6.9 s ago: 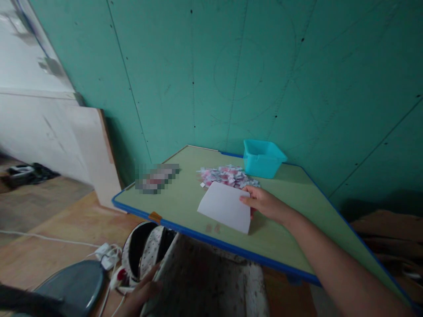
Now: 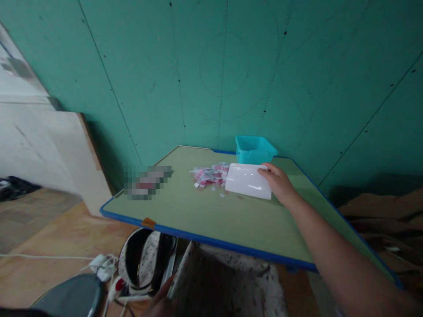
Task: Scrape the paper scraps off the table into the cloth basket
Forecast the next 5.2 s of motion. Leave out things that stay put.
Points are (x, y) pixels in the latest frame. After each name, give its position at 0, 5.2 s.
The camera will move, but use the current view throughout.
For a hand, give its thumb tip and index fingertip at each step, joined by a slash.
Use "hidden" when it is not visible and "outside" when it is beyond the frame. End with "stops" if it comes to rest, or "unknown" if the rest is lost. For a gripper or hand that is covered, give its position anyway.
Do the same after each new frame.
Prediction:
white glossy card: (249, 180) (219, 215)
right hand: (260, 170)/(258, 171) (234, 207)/(237, 208)

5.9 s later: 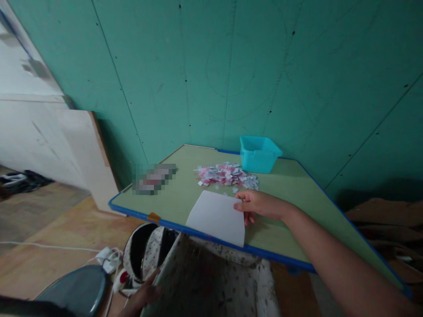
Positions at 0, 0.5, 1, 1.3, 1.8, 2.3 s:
white glossy card: (217, 217) (222, 206) (220, 209) (227, 206) (245, 214) (231, 214)
patterned cloth basket: hidden (210, 286) (210, 285) (209, 285) (206, 282) (201, 283)
right hand: (233, 209)/(236, 209) (237, 198)/(238, 199) (234, 201)/(236, 202) (241, 198)/(243, 199) (256, 202)/(260, 204) (244, 203)/(248, 205)

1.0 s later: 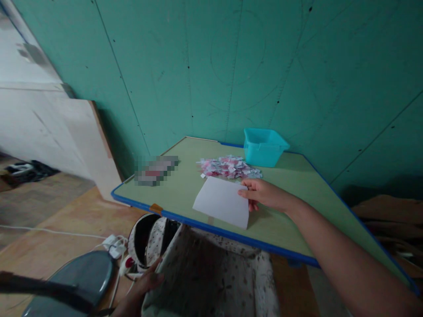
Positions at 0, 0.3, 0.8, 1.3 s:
white glossy card: (223, 202) (230, 199) (248, 207) (234, 207)
patterned cloth basket: (211, 275) (210, 274) (207, 271) (203, 272)
left hand: (163, 274)/(166, 265) (162, 276)/(165, 265) (155, 280)/(160, 257) (155, 269)/(159, 253)
right hand: (238, 194)/(239, 195) (245, 191)/(247, 193) (260, 196)/(264, 198) (248, 197)/(252, 199)

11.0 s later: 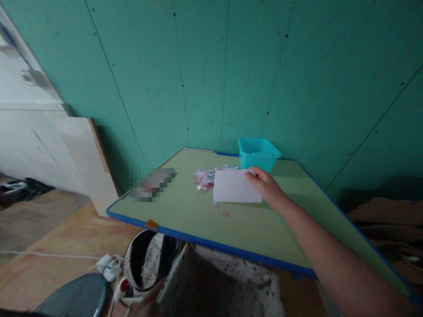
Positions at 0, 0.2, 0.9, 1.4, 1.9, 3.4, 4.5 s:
white glossy card: (237, 186) (240, 182) (241, 189) (237, 185) (244, 179) (245, 184) (225, 201)
patterned cloth basket: (221, 285) (219, 291) (215, 297) (218, 292) (219, 295) hidden hidden
left hand: (161, 307)/(165, 291) (160, 307)/(164, 291) (156, 309)/(166, 289) (160, 310)/(167, 283) (159, 313)/(168, 285) unknown
right hand: (246, 173)/(246, 177) (250, 171)/(250, 175) (249, 173)/(250, 176) (247, 173)/(248, 177) (256, 167)/(256, 171) (251, 171)/(252, 175) (236, 195)/(239, 194)

